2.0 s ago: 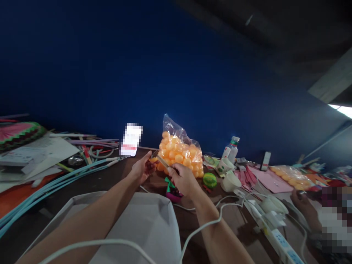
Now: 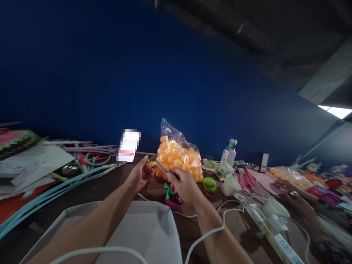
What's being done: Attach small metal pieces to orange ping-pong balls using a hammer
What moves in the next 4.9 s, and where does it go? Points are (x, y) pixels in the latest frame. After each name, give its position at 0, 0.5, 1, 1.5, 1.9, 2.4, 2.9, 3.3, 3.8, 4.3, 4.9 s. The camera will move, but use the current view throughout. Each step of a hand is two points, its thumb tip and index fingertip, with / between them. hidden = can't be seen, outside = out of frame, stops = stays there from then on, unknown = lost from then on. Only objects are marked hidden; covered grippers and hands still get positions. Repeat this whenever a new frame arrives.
wooden-handled hammer: (164, 169) (165, 167) (163, 169) (152, 235) (154, 246) stops
orange ball with metal cap: (151, 164) (150, 161) (150, 163) (148, 161) (150, 162) (150, 163) (151, 163) (151, 163) (151, 161) (155, 162) (158, 163)
left hand: (148, 157)/(150, 162) (147, 156)/(152, 161) (148, 157)/(152, 162) (146, 157)/(150, 160) (147, 157)/(151, 161) (148, 158)/(152, 162) (149, 159)/(152, 162) (149, 158)/(151, 162) (148, 158)/(152, 160) (150, 159)/(153, 159) (153, 161)/(158, 160)
right hand: (168, 173)/(167, 180) (170, 172)/(169, 178) (168, 173)/(168, 180) (153, 248)/(150, 236) (164, 205)/(162, 207) (175, 192)/(173, 195) (175, 195)/(173, 196) (175, 195)/(173, 195) (163, 182)/(161, 179) (165, 174)/(163, 172) (167, 169)/(166, 167)

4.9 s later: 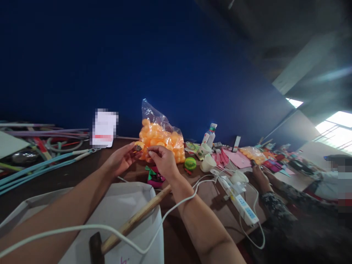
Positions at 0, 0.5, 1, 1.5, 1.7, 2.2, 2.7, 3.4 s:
left hand: (134, 145)/(139, 143) (136, 147)/(140, 144) (136, 147)/(139, 145) (141, 150)/(144, 147) (142, 150)/(145, 148) (143, 150)/(149, 150) stops

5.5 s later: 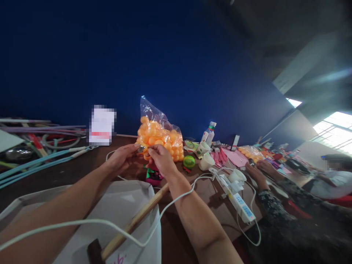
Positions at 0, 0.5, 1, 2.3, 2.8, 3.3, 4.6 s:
wooden-handled hammer: (134, 222) (134, 222) (134, 222) (139, 152) (150, 145) (148, 149) (147, 147)
orange ball with metal cap: (141, 148) (142, 152) (142, 151) (133, 147) (136, 144) stops
right hand: (146, 147)/(149, 149) (144, 149)/(150, 150) (145, 149)/(150, 150) (146, 157)/(145, 164) (154, 151)/(153, 155) (153, 152)/(152, 156) (151, 152)/(150, 157)

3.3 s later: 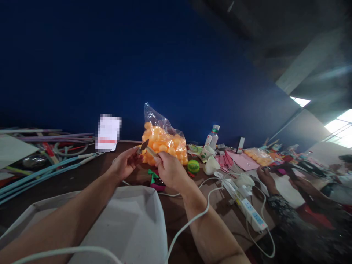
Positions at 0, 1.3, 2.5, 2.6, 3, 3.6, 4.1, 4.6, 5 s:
wooden-handled hammer: (153, 155) (152, 153) (128, 242) (139, 238) stops
right hand: (157, 157)/(157, 162) (155, 158)/(155, 162) (132, 231)/(139, 229) unknown

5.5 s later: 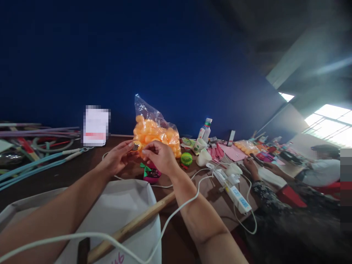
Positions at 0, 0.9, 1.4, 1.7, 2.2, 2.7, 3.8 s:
left hand: (134, 145)/(136, 143) (140, 151)/(145, 145) (141, 152)/(143, 148) stops

